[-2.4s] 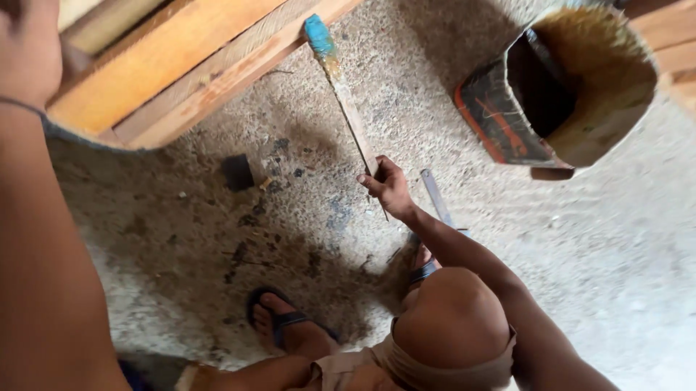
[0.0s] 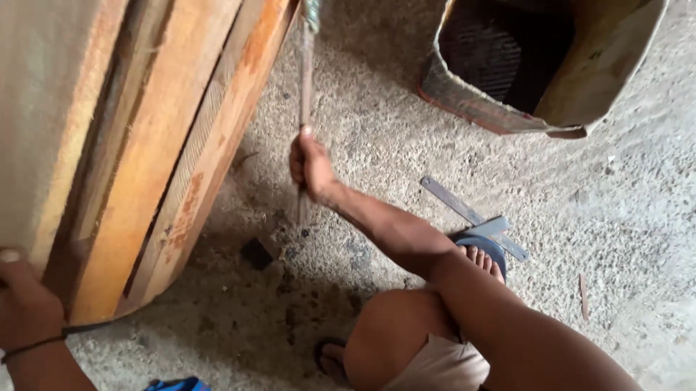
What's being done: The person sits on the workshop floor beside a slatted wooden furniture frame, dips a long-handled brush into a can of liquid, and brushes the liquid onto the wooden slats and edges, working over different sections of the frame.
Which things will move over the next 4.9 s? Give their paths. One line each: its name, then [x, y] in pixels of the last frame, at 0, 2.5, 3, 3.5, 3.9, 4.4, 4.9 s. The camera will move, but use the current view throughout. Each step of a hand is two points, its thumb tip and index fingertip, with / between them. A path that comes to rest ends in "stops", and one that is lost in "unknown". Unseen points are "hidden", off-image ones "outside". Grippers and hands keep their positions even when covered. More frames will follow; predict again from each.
long wooden stick brush with blue tip: [306, 98] [302, 48] [348, 174] [218, 183] [256, 163] [245, 168] [214, 127]
right hand: [301, 130]/[298, 155] [319, 79]/[328, 113] [369, 185]/[383, 178] [241, 185]/[256, 171] [264, 153]/[278, 135] [258, 163]/[272, 145] [247, 126]/[263, 113]

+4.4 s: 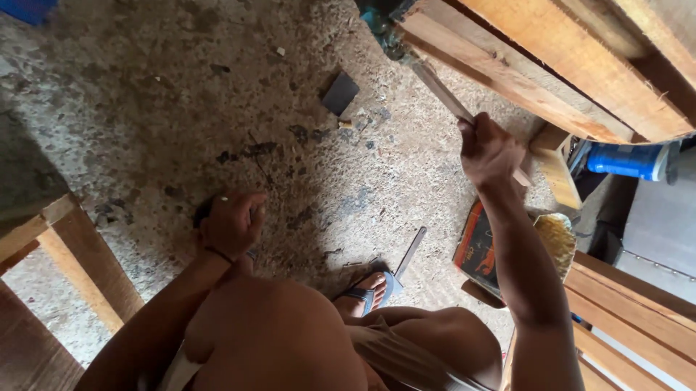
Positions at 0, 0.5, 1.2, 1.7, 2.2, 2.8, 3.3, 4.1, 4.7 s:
long wooden stick brush with blue tip: [444, 96] [490, 76] [456, 81] [471, 88] [454, 89] [520, 108] [554, 135] [486, 99] [475, 98]
left hand: [258, 203]/[260, 194] [267, 213]/[269, 202] [270, 213]/[270, 203] [270, 213]/[271, 201] [269, 210]/[270, 199] [265, 216]/[266, 206] [265, 217]/[264, 205] [268, 220]/[269, 210] [264, 211]/[266, 200]
right hand: [461, 120]/[473, 134] [502, 125]/[493, 126] [469, 139]/[477, 131] [481, 136]/[483, 134] [469, 116]/[481, 111] [549, 119]/[549, 97] [576, 160]/[576, 166] [521, 119]/[517, 126] [506, 111]/[500, 121]

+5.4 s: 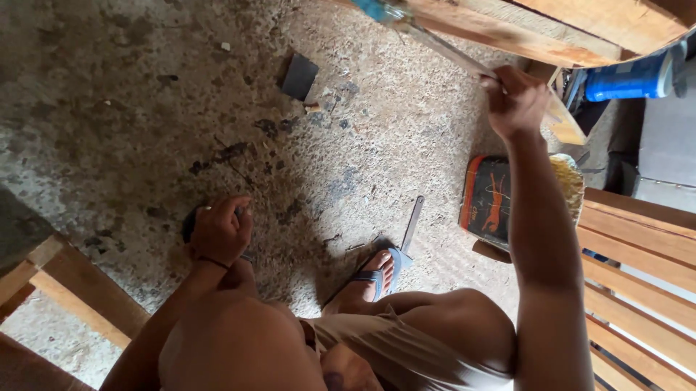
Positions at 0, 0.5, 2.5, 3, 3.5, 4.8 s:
long wooden stick brush with blue tip: [457, 58] [441, 56] hidden hidden hidden [520, 271]
left hand: [248, 212]/[248, 200] [248, 204]/[247, 192] [231, 199]/[231, 192] [228, 198]/[227, 191] [217, 190]/[216, 182] [196, 158]/[190, 156]
right hand: [480, 72]/[486, 80] [464, 72]/[462, 83] [560, 102]/[568, 105] unknown

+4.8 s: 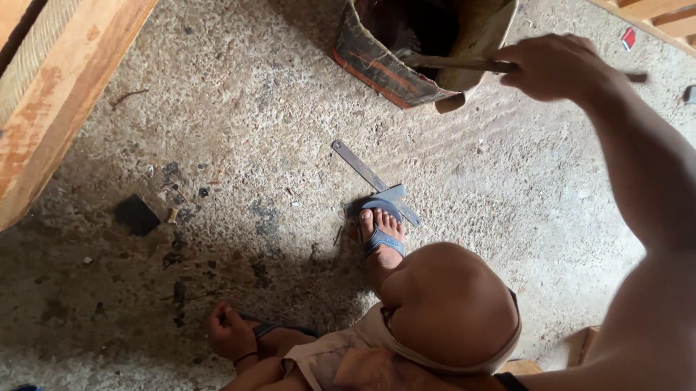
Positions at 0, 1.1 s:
long wooden stick brush with blue tip: [495, 66] [462, 97]
left hand: [225, 304]/[225, 304] outside
right hand: [498, 87]/[486, 67] [448, 143]/[451, 127]

